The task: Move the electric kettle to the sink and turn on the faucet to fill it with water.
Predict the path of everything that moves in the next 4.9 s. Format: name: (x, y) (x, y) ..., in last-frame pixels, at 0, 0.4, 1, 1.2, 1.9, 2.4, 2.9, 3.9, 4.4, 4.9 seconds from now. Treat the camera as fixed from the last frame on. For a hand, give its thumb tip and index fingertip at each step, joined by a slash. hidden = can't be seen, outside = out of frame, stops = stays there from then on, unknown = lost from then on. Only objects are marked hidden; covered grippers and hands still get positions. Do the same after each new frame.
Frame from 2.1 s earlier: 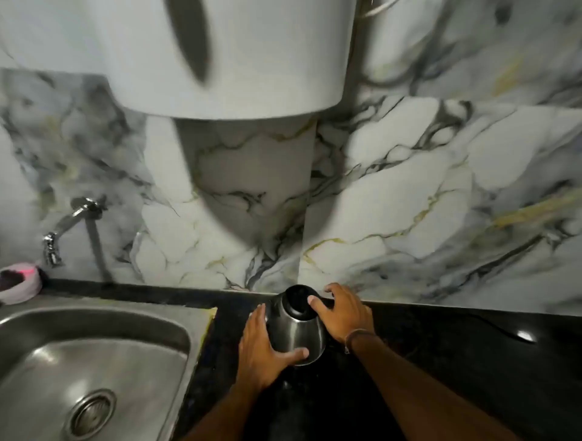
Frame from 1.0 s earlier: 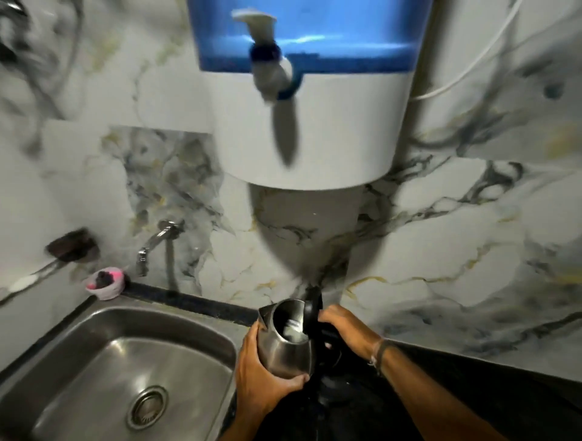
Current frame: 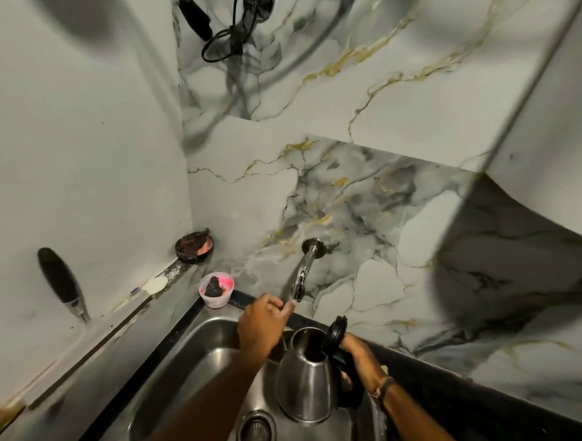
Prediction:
steel electric kettle with black lid: (308, 375) (298, 351) (289, 348) (288, 350) stops
left hand: (296, 300)/(283, 311) (310, 287)/(289, 294) (308, 295)/(295, 289) stops
right hand: (336, 339)/(330, 352) (326, 322)/(325, 332) (318, 315)/(314, 328) (318, 316)/(314, 328) (318, 317)/(312, 327) (316, 317)/(312, 330) (316, 317)/(308, 329) (316, 315)/(309, 329) (314, 318)/(311, 328) (316, 320)/(310, 328)

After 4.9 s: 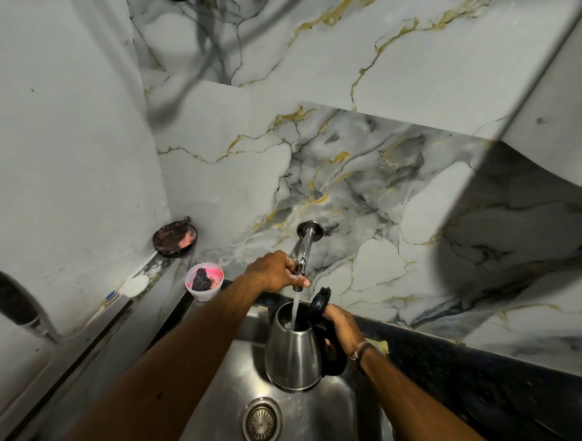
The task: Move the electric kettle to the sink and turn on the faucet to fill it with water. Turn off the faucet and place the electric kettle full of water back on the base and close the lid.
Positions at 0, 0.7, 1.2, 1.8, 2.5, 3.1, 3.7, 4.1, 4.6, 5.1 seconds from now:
steel electric kettle with black lid: (296, 347) (296, 350) (295, 351) (299, 347) (364, 390) (504, 436) (562, 413) (548, 392) (527, 389) (525, 390)
left hand: (311, 284)/(296, 281) (311, 285)/(296, 283) (312, 281)/(293, 277) (316, 272)/(287, 277) outside/(329, 356) outside/(459, 389) outside/(501, 372) (581, 435)/(497, 359) (557, 429)/(479, 360) (558, 432)/(482, 362)
right hand: (320, 308)/(315, 317) (315, 307)/(312, 321) (317, 308)/(315, 323) (323, 308)/(321, 318) (405, 358)/(386, 358) (526, 409)/(538, 437) outside (573, 358)/(573, 371) (549, 357)/(554, 371) (541, 357)/(550, 373)

